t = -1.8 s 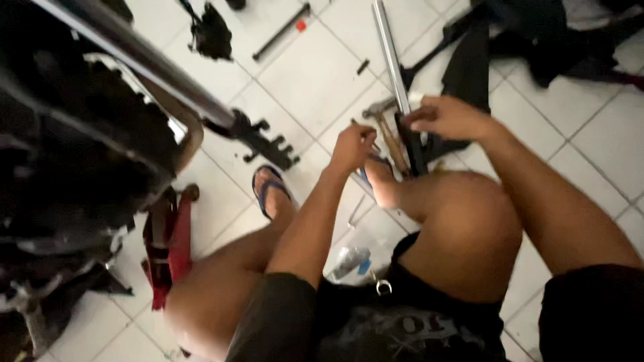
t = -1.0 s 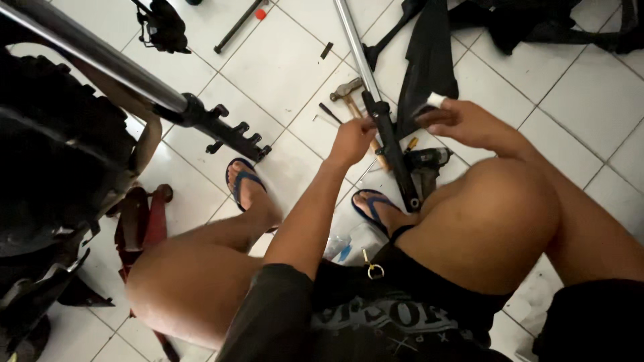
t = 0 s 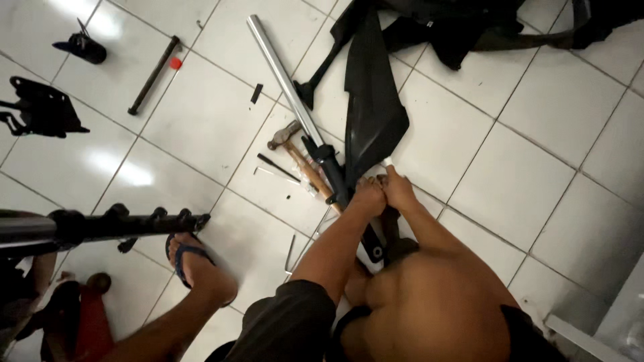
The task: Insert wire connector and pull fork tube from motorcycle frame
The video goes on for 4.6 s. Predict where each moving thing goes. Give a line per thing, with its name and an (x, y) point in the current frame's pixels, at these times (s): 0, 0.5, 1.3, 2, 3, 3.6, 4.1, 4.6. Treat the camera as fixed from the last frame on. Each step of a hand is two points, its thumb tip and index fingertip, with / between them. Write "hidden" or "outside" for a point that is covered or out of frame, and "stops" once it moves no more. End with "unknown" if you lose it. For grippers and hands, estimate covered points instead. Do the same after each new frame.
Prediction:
yellow-handled screwdriver: hidden hidden (397, 160) (341, 109) outside outside outside hidden
left hand: (384, 193)/(379, 191) (375, 187)/(375, 177) (411, 184)/(406, 159) (293, 132)/(294, 99) outside unknown
right hand: (382, 180)/(385, 177) (383, 167)/(396, 158) (391, 156)/(411, 147) (360, 98)/(375, 58) outside outside unknown

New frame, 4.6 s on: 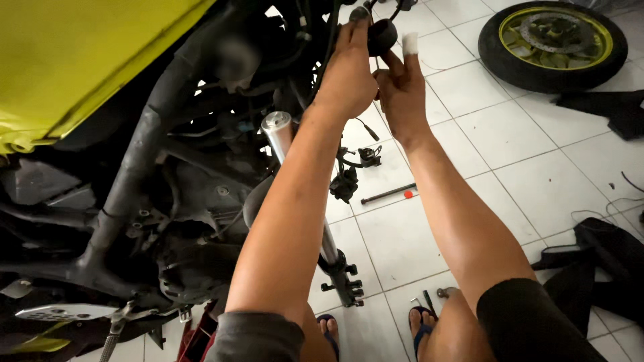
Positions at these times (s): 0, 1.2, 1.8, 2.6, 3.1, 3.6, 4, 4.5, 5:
round black horn with wire connector: (380, 36) (379, 38) (379, 38) (379, 37) (370, 38) (372, 19) hidden hidden hidden
left hand: (362, 77)/(366, 18) (354, 67)/(365, 17) (355, 68)/(368, 16) (360, 63)/(364, 11) (358, 65)/(362, 10) (373, 12)/outside (386, 14)/outside (392, 5)/outside (369, 13)/outside
right hand: (379, 75)/(413, 28) outside outside outside (360, 6)/outside (358, 9)/(381, 3) (372, 7)/(398, 11) outside/(402, 15) (380, 18)/(393, 14)

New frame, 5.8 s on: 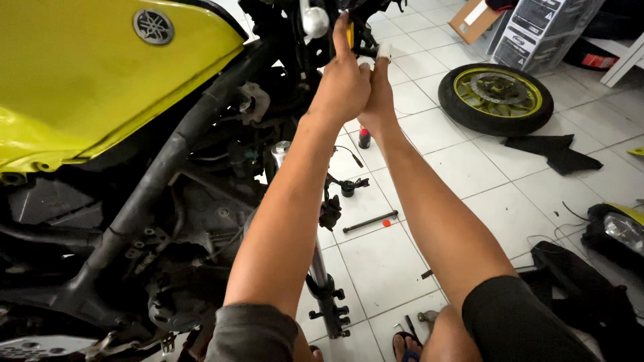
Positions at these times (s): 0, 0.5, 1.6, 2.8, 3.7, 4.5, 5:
yellow-handled screwdriver: (350, 40) (348, 42) hidden (395, 92) (394, 104) (395, 105) (387, 110)
chrome fork tube with black lower leg: (313, 246) (313, 246) (313, 246) (365, 236) (360, 231) (357, 232) (355, 234)
round black horn with wire connector: hidden (351, 91) hidden (352, 94) (352, 100) (350, 104) (339, 111)
handlebar with black grip and silver lever: (307, 8) (307, 8) (307, 8) (161, 20) (137, 35) (127, 44) (111, 65)
left hand: (360, 64)/(343, 16) (344, 54)/(349, 22) (383, 92)/(389, 82) (396, 159)/(360, 108) (388, 141)/(335, 99) (388, 146)/(332, 120) (388, 149)/(329, 126)
right hand: (358, 76)/(370, 75) (356, 73)/(369, 76) (398, 62)/(385, 81) (372, 91)/(368, 81) (359, 93)/(365, 93) (370, 100)/(387, 101) (364, 111)/(381, 107)

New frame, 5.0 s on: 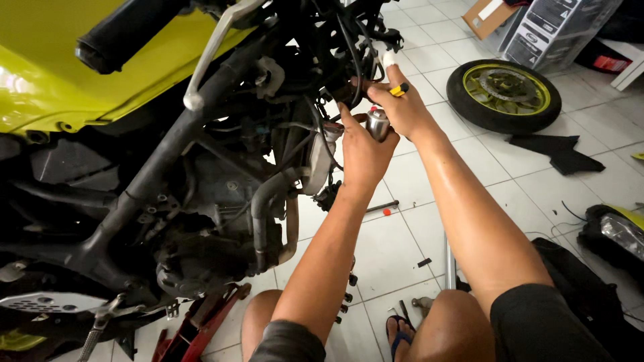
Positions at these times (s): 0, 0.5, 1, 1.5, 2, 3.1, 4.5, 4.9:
yellow-handled screwdriver: (396, 90) (393, 91) (392, 91) (384, 92) (388, 94) (372, 73) (392, 69) (391, 73)
round black horn with wire connector: (349, 89) (347, 93) (343, 99) (340, 99) (346, 93) (357, 77) (361, 81) (362, 83)
handlebar with black grip and silver lever: (136, 28) (135, 30) (128, 38) (126, 41) (134, 33) (288, 12) (165, 4) (150, 12)
left hand: (394, 131)/(339, 106) (386, 135)/(343, 108) (386, 136)/(348, 108) (378, 138)/(342, 114) (376, 142)/(338, 112) (382, 150)/(355, 120) (382, 135)/(342, 91) (383, 134)/(350, 87)
right hand: (374, 91)/(391, 88) (368, 92)/(392, 87) (366, 96)/(388, 90) (363, 91)/(377, 85) (369, 89)/(373, 63) (348, 89)/(366, 71) (381, 73)/(383, 70) (379, 77)/(380, 77)

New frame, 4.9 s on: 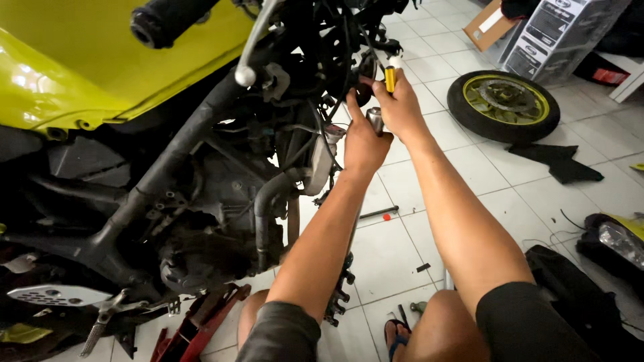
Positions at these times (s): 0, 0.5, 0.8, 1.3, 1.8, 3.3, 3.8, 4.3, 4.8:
yellow-handled screwdriver: (389, 78) (383, 83) (384, 83) (388, 82) (400, 121) hidden hidden hidden hidden
round black horn with wire connector: (362, 87) (354, 95) stops
handlebar with black grip and silver lever: (169, 18) (157, 31) (155, 33) (157, 31) (146, 40) stops
left hand: (382, 135)/(350, 91) (380, 139)/(345, 97) (372, 145)/(361, 115) (374, 143)/(359, 124) stops
right hand: (378, 82)/(379, 82) (370, 87)/(372, 85) (369, 89)/(371, 85) (370, 84)/(371, 81) (387, 108)/(397, 107) (354, 116)/(370, 108) (355, 116)/(370, 108) (357, 114)/(372, 107) (357, 107)/(365, 102)

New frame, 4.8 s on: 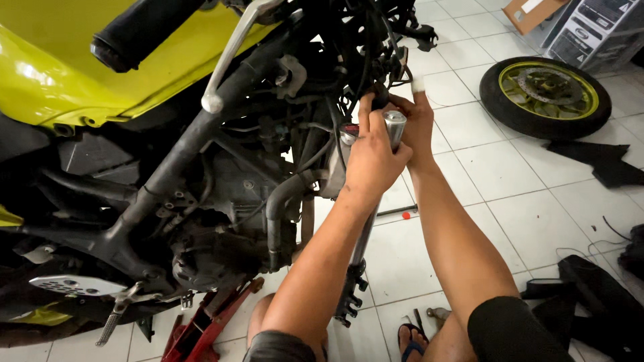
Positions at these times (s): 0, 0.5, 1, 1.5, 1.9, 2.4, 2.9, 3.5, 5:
yellow-handled screwdriver: hidden hidden hidden hidden (423, 155) (429, 82) (446, 61) (401, 194) (340, 229)
chrome fork tube with black lower leg: (369, 218) (369, 219) (369, 218) (366, 215) (366, 216) (367, 217) (367, 218) (373, 223) (324, 266)
left hand: (402, 149)/(385, 126) (401, 150)/(385, 127) (401, 148)/(384, 126) (401, 147)/(385, 124) (401, 147)/(384, 126) (398, 149)/(385, 129) (396, 148)/(386, 126) (405, 146)/(391, 129) (341, 200)/(305, 176)
right hand: (383, 104)/(393, 99) (380, 105)/(408, 90) (389, 100)/(396, 105) (369, 133)/(363, 133) (422, 181)/(421, 143) (421, 91)/(462, 21) (424, 72)/(459, 39) (384, 196)/(395, 175) (322, 235)/(343, 227)

